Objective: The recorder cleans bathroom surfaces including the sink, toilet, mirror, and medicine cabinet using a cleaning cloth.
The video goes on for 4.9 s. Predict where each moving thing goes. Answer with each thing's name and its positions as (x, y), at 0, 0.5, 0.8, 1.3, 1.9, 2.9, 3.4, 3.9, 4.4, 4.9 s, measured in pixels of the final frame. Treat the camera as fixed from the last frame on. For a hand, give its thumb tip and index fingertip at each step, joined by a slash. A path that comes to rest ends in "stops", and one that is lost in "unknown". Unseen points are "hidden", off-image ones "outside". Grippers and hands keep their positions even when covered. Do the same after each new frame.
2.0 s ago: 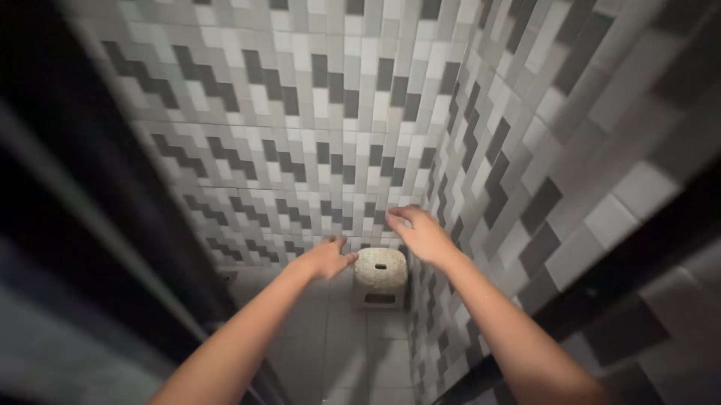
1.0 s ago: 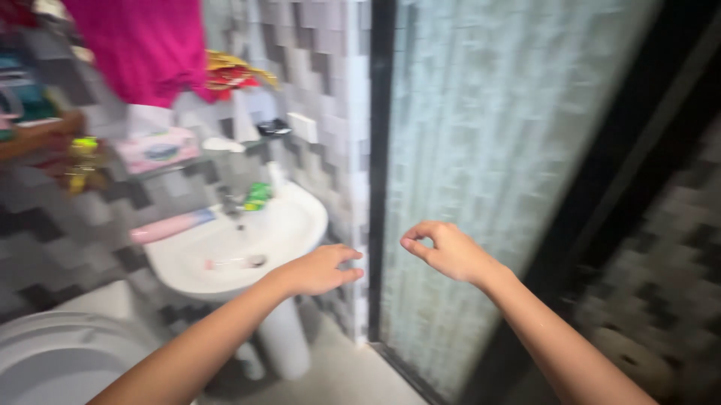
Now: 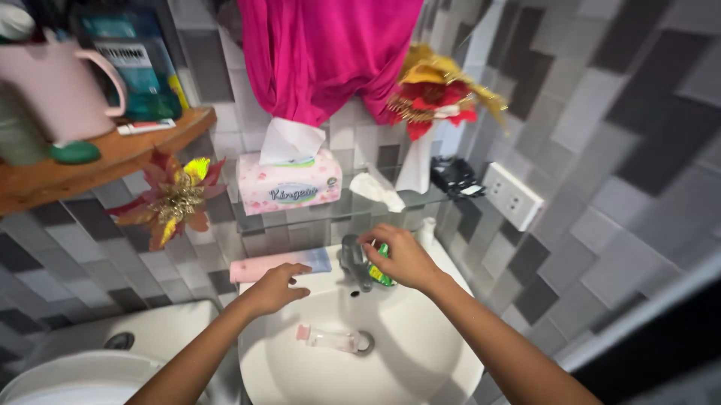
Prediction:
pink and blue tube: (276, 266) (281, 265) (271, 273) (250, 313) (309, 302) (439, 272) (431, 252) (469, 288) outside hidden
clear bottle with pink cap: (329, 337) (329, 337) (329, 337) (313, 339) (332, 341) hidden hidden (504, 323) outside hidden
small white bottle: (424, 236) (424, 236) (424, 236) (424, 236) (424, 236) (424, 236) (448, 246) (478, 257) outside hidden
soap dish with green sachets: (380, 268) (380, 268) (380, 268) (380, 268) (380, 268) (390, 257) (402, 268) (423, 298) outside outside
left hand: (308, 294)/(309, 269) (258, 281)/(264, 256) (268, 304)/(258, 283) (242, 320)/(237, 332) (304, 329)/(314, 310) (402, 296)/(377, 242) (411, 305)/(378, 257) (416, 335)/(404, 274) outside outside
right hand: (366, 249)/(361, 243) (357, 278)/(349, 277) (322, 293)/(316, 291) (312, 354)/(307, 327) (329, 309)/(321, 281) (429, 287)/(433, 248) (419, 247)/(417, 237) (456, 295)/(458, 268) outside unknown

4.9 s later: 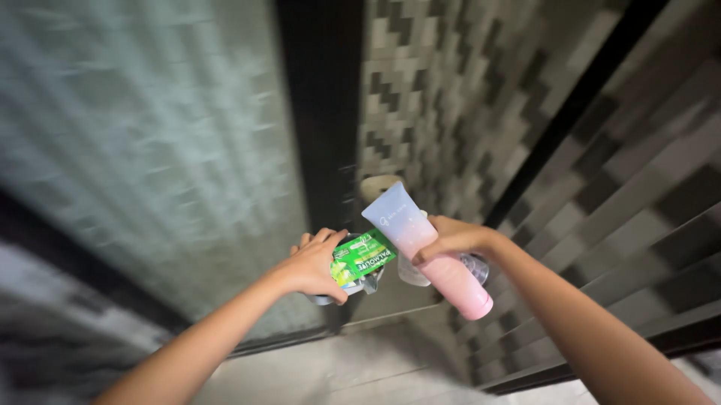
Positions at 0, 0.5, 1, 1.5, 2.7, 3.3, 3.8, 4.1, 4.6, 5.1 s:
pink and blue tube: (426, 249) (492, 172) (448, 118) (425, 131) (408, 136) (405, 136) stops
clear bottle with pink cap: (473, 268) (508, 226) hidden hidden (419, 148) (413, 152) (413, 153) (405, 161) stops
small white bottle: (410, 264) (491, 172) (459, 132) (434, 139) (424, 140) (422, 146) (424, 147) (421, 150) (415, 154) (412, 155)
soap dish with green sachets: (358, 261) (414, 202) (388, 171) (384, 162) stops
left hand: (339, 303)/(343, 232) (407, 221)/(405, 179) (389, 179)/(381, 148) (390, 164)/(380, 146) (412, 147)/(403, 143) (409, 151)/(399, 137) (403, 157)/(391, 140) (399, 162)/(388, 144) (391, 179)/(375, 158) (391, 180)/(374, 155)
right hand: (418, 263)/(409, 233) (477, 181)/(474, 175) (438, 130)/(440, 127) (416, 140)/(425, 132) (411, 145)/(424, 132) (410, 153)/(417, 140) (412, 154)/(420, 138) (415, 152)/(415, 142) (410, 158)/(417, 151) (411, 166)/(414, 158)

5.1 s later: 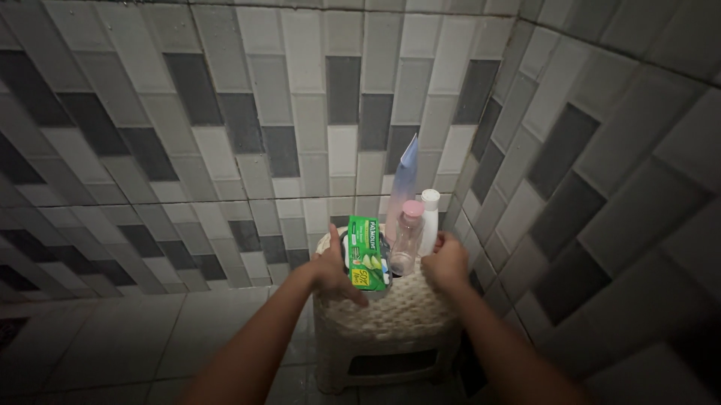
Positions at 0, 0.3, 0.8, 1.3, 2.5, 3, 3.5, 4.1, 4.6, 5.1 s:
left hand: (364, 302)/(323, 224) (349, 289)/(306, 219) (211, 235)/(176, 142) outside unknown
right hand: (426, 257)/(436, 236) (454, 242)/(461, 230) (388, 94)/(383, 68) outside unknown

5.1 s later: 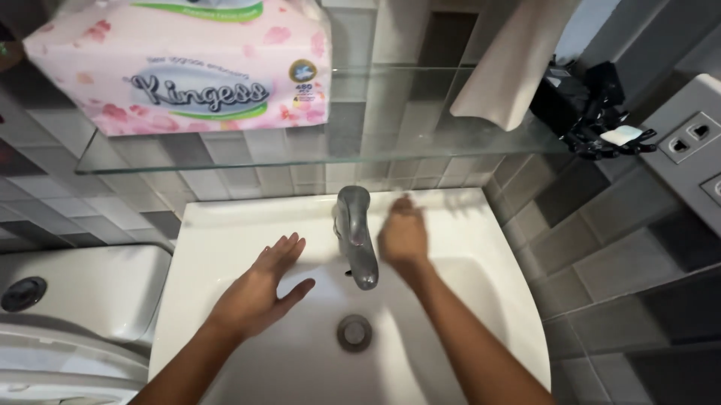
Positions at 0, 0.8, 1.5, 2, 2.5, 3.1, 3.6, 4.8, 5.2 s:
crumpled white tissue: (397, 207) (392, 209) (396, 207) (389, 253) (350, 310) (353, 302) (313, 320) (355, 296) (330, 298)
left hand: (307, 285)/(302, 240) (308, 280)/(307, 238) (303, 279)/(308, 236) (307, 268)/(305, 236) (353, 209)/(368, 191) (327, 234)/(367, 192) (231, 306)/(244, 273) (226, 305)/(230, 279) (233, 300)/(237, 274)
right hand: (393, 226)/(400, 203) (395, 225)/(377, 206) (409, 214)/(391, 204) (393, 260)/(375, 248) (354, 284)/(338, 291) (353, 279)/(348, 276) (307, 339)/(309, 319) (349, 292)/(356, 296) (321, 292)/(334, 292)

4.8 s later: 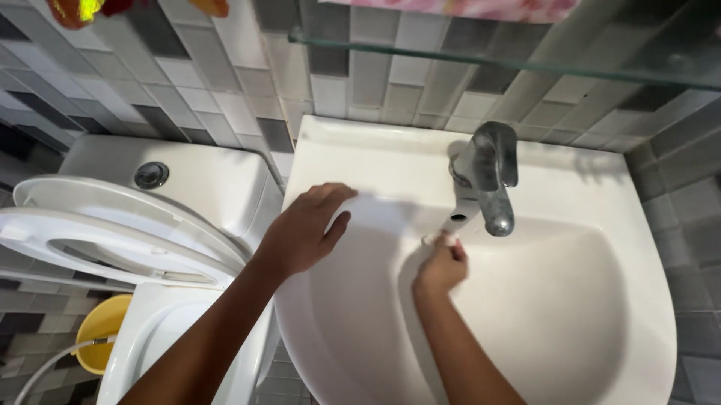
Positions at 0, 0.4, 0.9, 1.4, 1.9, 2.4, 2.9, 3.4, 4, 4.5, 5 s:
crumpled white tissue: (442, 240) (425, 235) (426, 244) (415, 239) (296, 315) hidden hidden hidden hidden hidden hidden
left hand: (344, 218)/(349, 194) (350, 215)/(355, 191) (347, 214)/(354, 190) (326, 202)/(338, 180) (279, 215)/(296, 191) (272, 197)/(288, 163) (277, 191)/(291, 160) (320, 180)/(338, 151) (345, 180)/(361, 155) (404, 185)/(412, 158) (411, 210)/(420, 159)
right hand: (433, 235)/(438, 241) (413, 228)/(424, 231) (417, 227)/(424, 235) (405, 234)/(414, 229) (325, 207)/(327, 194) (318, 230)/(306, 218) (314, 184)/(299, 172) (412, 165)/(418, 167) (399, 183)/(400, 156) (570, 210)/(565, 191) (503, 196)/(490, 167)

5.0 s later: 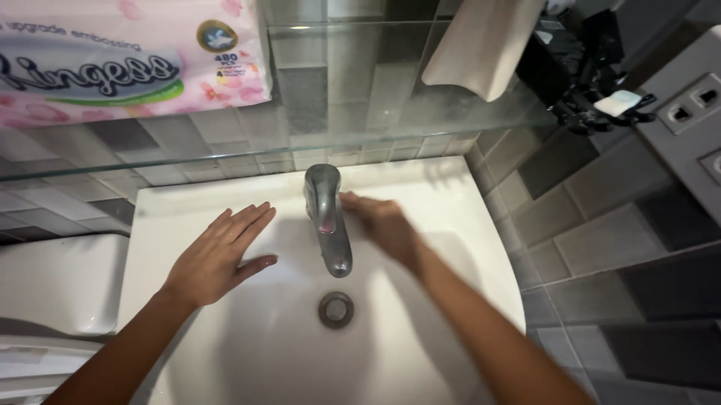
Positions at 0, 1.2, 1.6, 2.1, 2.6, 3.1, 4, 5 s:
crumpled white tissue: hidden hidden hidden (459, 217) (397, 403) outside (220, 275) hidden
left hand: (273, 265)/(269, 211) (271, 243)/(277, 203) (271, 246)/(277, 205) (270, 246)/(274, 208) (238, 310)/(246, 266) (163, 388)/(177, 317) outside (334, 403)/(362, 356)
right hand: (375, 218)/(354, 194) (369, 186)/(359, 179) (375, 220)/(359, 207) (472, 225)/(463, 216) (401, 397)/(398, 392) outside (213, 254)/(220, 258) (531, 326)/(438, 257)

